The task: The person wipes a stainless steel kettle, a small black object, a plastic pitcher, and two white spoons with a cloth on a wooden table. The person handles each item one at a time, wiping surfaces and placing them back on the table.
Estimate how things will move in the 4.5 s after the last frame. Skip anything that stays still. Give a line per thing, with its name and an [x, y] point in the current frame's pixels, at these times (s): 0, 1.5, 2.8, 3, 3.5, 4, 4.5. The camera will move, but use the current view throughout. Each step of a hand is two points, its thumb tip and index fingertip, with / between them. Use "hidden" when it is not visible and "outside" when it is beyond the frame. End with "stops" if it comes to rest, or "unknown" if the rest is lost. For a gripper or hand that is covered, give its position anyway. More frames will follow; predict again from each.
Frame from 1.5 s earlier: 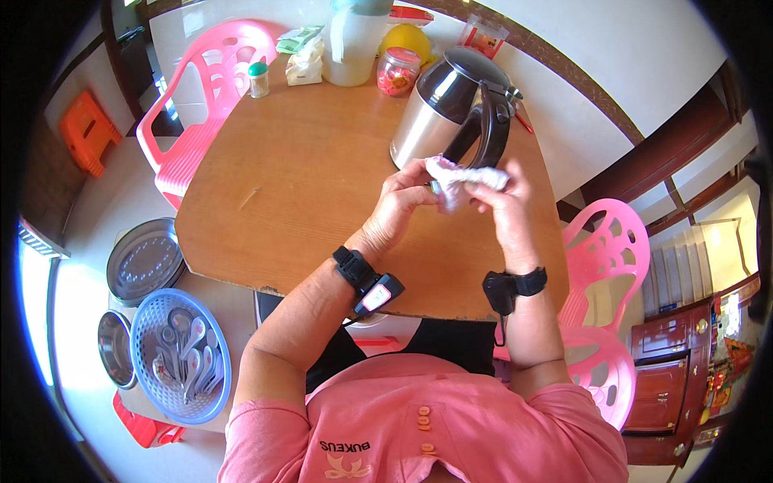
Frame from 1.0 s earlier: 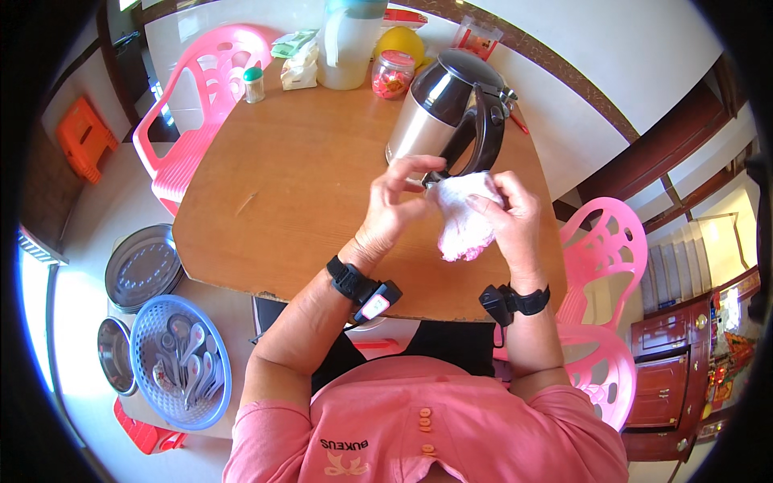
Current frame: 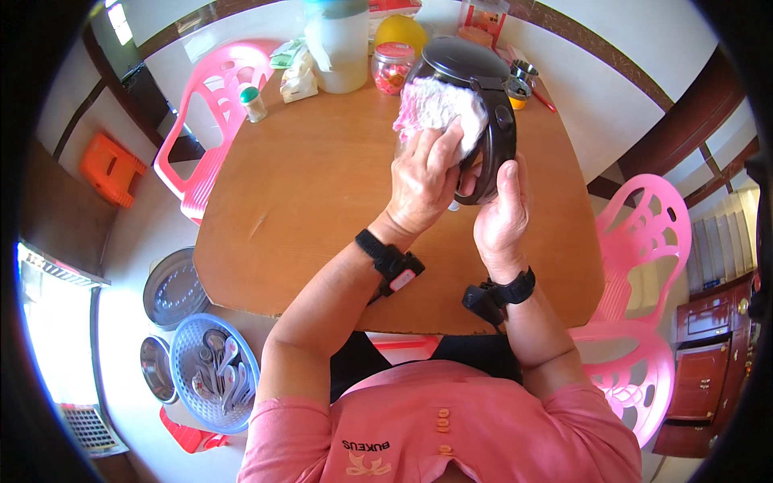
stainless steel kettle with dark lid and handle: [457, 109] [460, 127] [452, 138] [460, 134] [451, 144] [451, 157] [467, 157]
white cloth with pink edging: [440, 111] [401, 125] [401, 99] [440, 97] [434, 56] [420, 72] [405, 89]
left hand: [452, 159]/[465, 128] [404, 140]/[403, 136] [403, 131]/[388, 87] [450, 148]/[428, 91] [432, 66]/[422, 40] [385, 98]/[412, 107] [433, 119]/[388, 71]
right hand: [514, 160]/[487, 153] [561, 168]/[506, 168] [502, 199]/[516, 185] [495, 199]/[509, 182] [509, 210]/[517, 189] [536, 203]/[523, 167] [541, 192]/[531, 154]

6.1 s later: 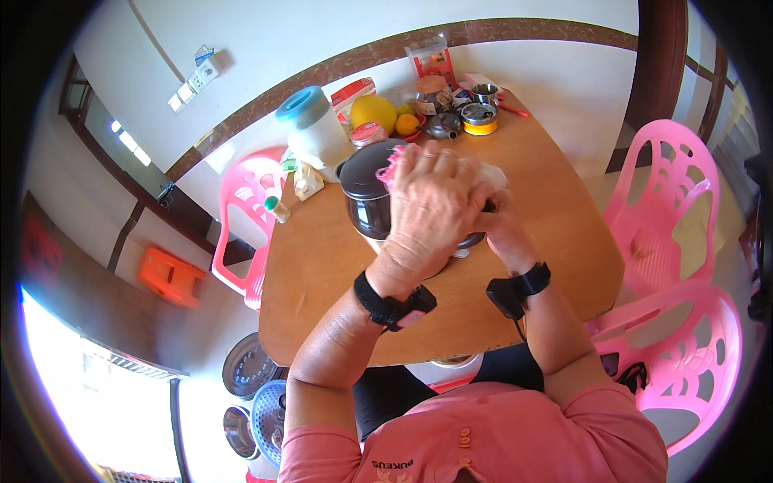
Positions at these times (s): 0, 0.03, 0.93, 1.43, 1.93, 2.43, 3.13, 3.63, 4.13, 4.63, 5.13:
stainless steel kettle with dark lid and handle: [396, 203] [393, 203] [397, 212] [405, 216] [405, 210] [391, 198] [397, 207] [439, 205] [468, 215] [488, 200] [490, 200]
white cloth with pink edging: [437, 167] [434, 166] [357, 146] [384, 156] [394, 175] [403, 205] [338, 181] [376, 204] [400, 195] [390, 200] [393, 204]
left hand: [484, 194]/[475, 167] [478, 192]/[468, 165] [330, 154]/[341, 136] [393, 175]/[376, 147] [413, 209]/[409, 181] [423, 241]/[422, 216] [323, 188]/[351, 218] [355, 212]/[389, 207] [388, 208]/[419, 213] [424, 252]/[388, 196] [418, 242]/[403, 203]
right hand: [459, 217]/[456, 193] [456, 222]/[452, 195] [456, 223]/[450, 196] [455, 223]/[450, 193] [451, 225]/[448, 191] [444, 229]/[444, 189] [475, 210]/[456, 192] [514, 158]/[493, 166] [495, 189]/[487, 185] [499, 187]/[494, 182] [500, 183]/[498, 176]

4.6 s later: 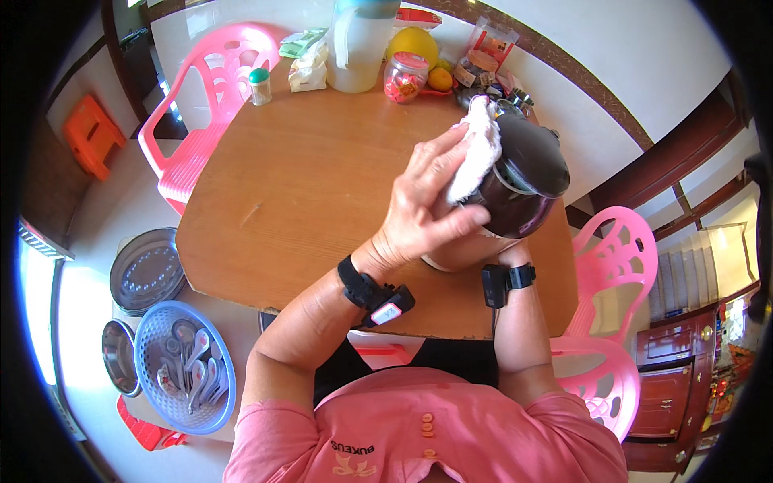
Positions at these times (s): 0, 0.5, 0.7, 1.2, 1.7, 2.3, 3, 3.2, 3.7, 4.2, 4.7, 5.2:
stainless steel kettle with dark lid and handle: [498, 193] [497, 194] [477, 191] [494, 214] [502, 226] [550, 161] [548, 134] stops
white cloth with pink edging: [477, 147] [451, 150] [437, 155] [446, 179] [432, 191] [417, 183] [406, 175] [409, 177] [409, 178] [376, 130] [441, 173] [419, 177]
small dark side-handled teapot: [472, 98] [472, 98] [472, 98] [472, 98] [472, 98] [472, 98] [472, 98] [472, 98] [471, 103] [444, 172] [425, 189] [427, 199]
left hand: [482, 220]/[476, 142] [468, 205]/[453, 154] [428, 169]/[440, 172] [437, 189]/[443, 199] [423, 182]/[430, 191] [390, 163]/[411, 166] [379, 153]/[404, 153] [391, 164]/[405, 164] [393, 170]/[402, 167] [370, 142]/[372, 139] [430, 182]/[439, 176] [418, 174]/[422, 164]
right hand: [518, 189]/[509, 180] [518, 184]/[514, 177] [516, 182]/[514, 174] [569, 248]/[580, 213] [565, 254]/[571, 233] [586, 175]/[589, 182] [548, 142]/[556, 139] [486, 132]/[490, 126] [470, 119]/[473, 115] [467, 200]/[465, 189] [442, 191]/[450, 181] [441, 205]/[447, 192]

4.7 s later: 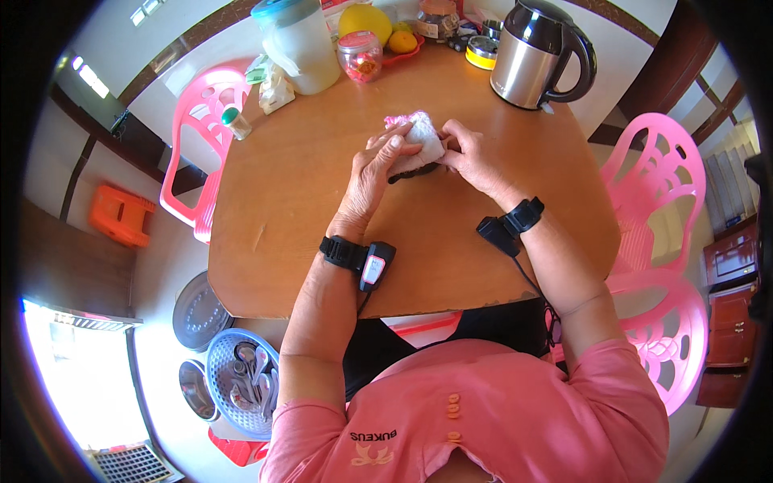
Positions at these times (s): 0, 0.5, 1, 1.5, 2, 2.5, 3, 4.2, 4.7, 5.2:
white cloth with pink edging: [417, 139] [401, 150] [412, 137] [417, 140] [392, 127] [424, 128] [418, 142] [421, 142] [444, 139] [438, 153]
small dark side-handled teapot: [414, 158] [415, 169] [415, 169] [416, 167] [408, 166] [411, 159] [412, 162] [402, 147] [413, 151] [410, 165]
left hand: [408, 153]/[418, 143] [397, 148]/[401, 136] [407, 148]/[404, 128] [413, 160]/[411, 124] [424, 167]/[384, 111] [410, 165]/[393, 130] [399, 160]/[395, 141] [389, 151]/[369, 139] [411, 172]/[380, 127] [378, 152]/[358, 139]
right hand: [433, 154]/[439, 141] [434, 170]/[436, 154] [431, 172]/[436, 154] [430, 168]/[438, 153] [399, 148]/[394, 138] [441, 135]/[440, 137] [424, 143]/[429, 134] [426, 135]/[424, 125] [440, 128]/[441, 131] [432, 135]/[433, 144]

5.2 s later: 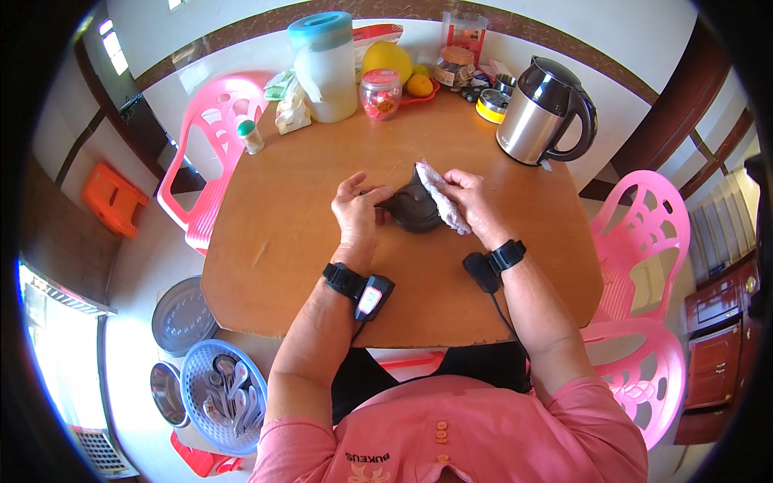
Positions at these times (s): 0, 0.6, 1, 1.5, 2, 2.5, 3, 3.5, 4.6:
white cloth with pink edging: [442, 198] [444, 208] [441, 214] [431, 228] [432, 222] [449, 217] [445, 220] [430, 171] [434, 197]
left hand: [386, 190]/[368, 175] [386, 191]/[354, 177] [403, 190]/[370, 169] [406, 192]/[380, 174] [414, 207]/[399, 190] [400, 199]/[402, 182] [419, 219]/[412, 182] [421, 225]/[422, 189] [415, 220]/[416, 180]
right hand: [439, 180]/[438, 189] [440, 186]/[444, 192] [435, 190]/[434, 187] [437, 206]/[435, 204] [442, 208]/[436, 196] [459, 201]/[458, 191] [446, 203]/[435, 195] [429, 178]/[427, 165] [434, 186]/[435, 181]

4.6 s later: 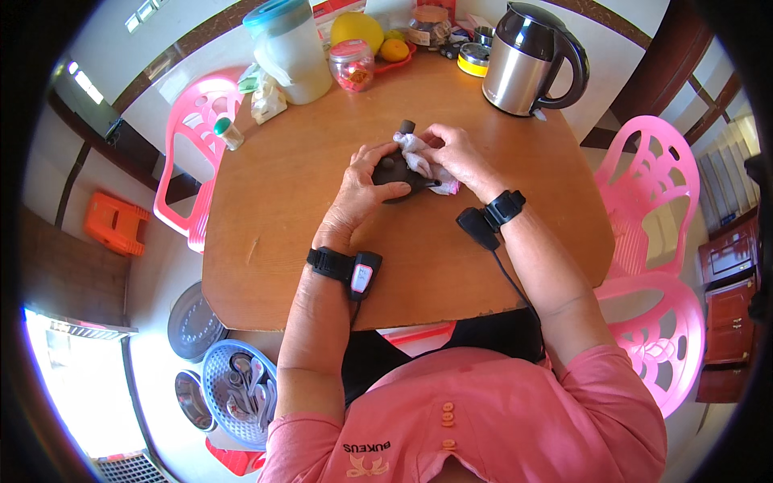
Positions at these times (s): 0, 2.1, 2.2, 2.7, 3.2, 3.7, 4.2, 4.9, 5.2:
white cloth with pink edging: [423, 162] [476, 122] [476, 124] [445, 212] [453, 203] [453, 203] [453, 203] [430, 142] [415, 130]
small dark side-handled teapot: [397, 176] [389, 163] [389, 163] [405, 152] [417, 111] [429, 69] [425, 60] stops
left hand: [403, 189]/[399, 147] [400, 176]/[377, 141] [400, 176]/[377, 140] [393, 166]/[378, 147] [402, 172]/[394, 155] [404, 175]/[397, 159] [409, 177]/[402, 161] [404, 168]/[397, 155] [407, 165]/[400, 152]
right hand: [420, 151]/[421, 145] [483, 136]/[472, 130] [486, 138]/[473, 131] [439, 209]/[432, 190] [425, 127]/[419, 108] [436, 89]/[426, 63] [423, 98]/[427, 76] [439, 146]/[433, 137] [359, 104]/[360, 98]

